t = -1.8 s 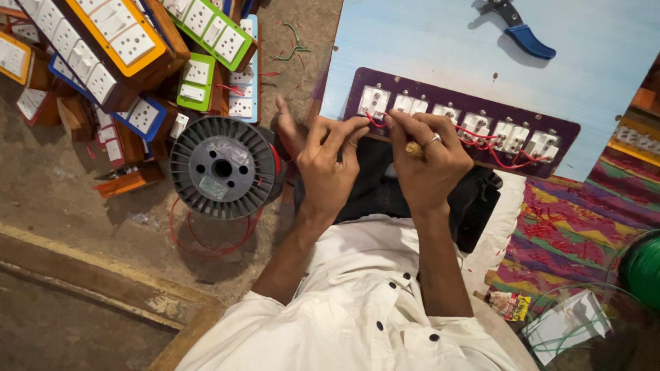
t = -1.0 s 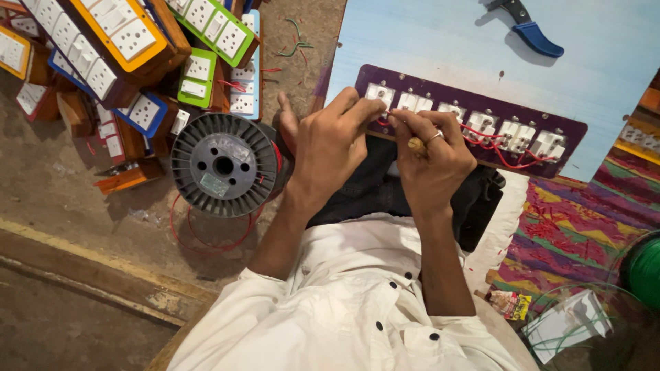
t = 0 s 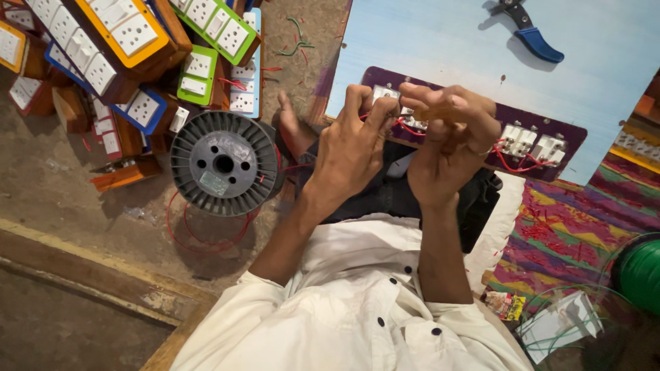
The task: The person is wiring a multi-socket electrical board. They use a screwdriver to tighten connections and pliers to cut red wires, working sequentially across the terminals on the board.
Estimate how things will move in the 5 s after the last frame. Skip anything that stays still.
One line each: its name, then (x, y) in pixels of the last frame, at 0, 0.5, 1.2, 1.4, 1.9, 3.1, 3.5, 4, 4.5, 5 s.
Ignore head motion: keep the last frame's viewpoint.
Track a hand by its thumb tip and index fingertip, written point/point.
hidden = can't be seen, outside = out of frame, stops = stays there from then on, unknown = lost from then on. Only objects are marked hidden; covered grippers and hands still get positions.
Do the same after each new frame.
yellow-handled screwdriver: (438, 107) (419, 114) (406, 117) (402, 118) (392, 120) (384, 142) hidden hidden hidden (458, 85)
blue-handled pliers: (522, 20) (522, 20) (522, 20) (522, 20) (522, 20) (522, 20) (522, 20) (522, 20) (522, 20) outside
red wire: (396, 123) (395, 124) (391, 123) (391, 124) hidden hidden (351, 124) (395, 170) (491, 18) (504, 34)
left hand: (383, 125)/(390, 103) (384, 122)/(393, 105) (374, 123)/(394, 100) (376, 128)/(395, 104) (389, 122)/(390, 98) (384, 131)/(401, 117) (346, 151)/(337, 135) (382, 136)/(405, 144) (471, 160)/(487, 140) (462, 165)/(486, 135)
right hand: (438, 115)/(455, 98) (427, 119)/(417, 116) (399, 126)/(412, 106) (407, 124)/(420, 108) (397, 120)/(400, 101) (371, 145)/(401, 132) (411, 157)/(410, 144) (393, 270)/(388, 262) (524, 29)/(509, 46) (503, 29)/outside

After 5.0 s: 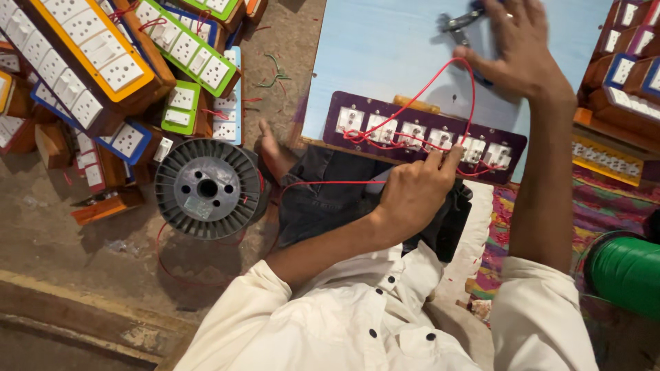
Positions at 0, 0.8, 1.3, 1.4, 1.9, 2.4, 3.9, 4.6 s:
blue-handled pliers: (466, 29) (467, 208) (473, 210) (471, 217) (482, 207) (476, 211) (515, 135) (460, 54)
red wire: (459, 60) (496, 62) (493, 76) (491, 74) (424, 75) (450, 78) (451, 103) (440, 144)
left hand: (435, 176)/(453, 147) (466, 176)/(464, 163) (468, 178)/(485, 169) (478, 176)/(503, 170) (481, 184)/(483, 170) (480, 210)/(456, 193) (451, 192)/(414, 184) (448, 166)/(451, 149)
right hand: (458, 55)/outside (457, 214)/(444, 184) (458, 232)/(450, 194) (461, 249)/(444, 212) (456, 201)/(486, 180) (459, 205)/(474, 197) (480, 146)/(514, 118) (455, 103)/(453, 88)

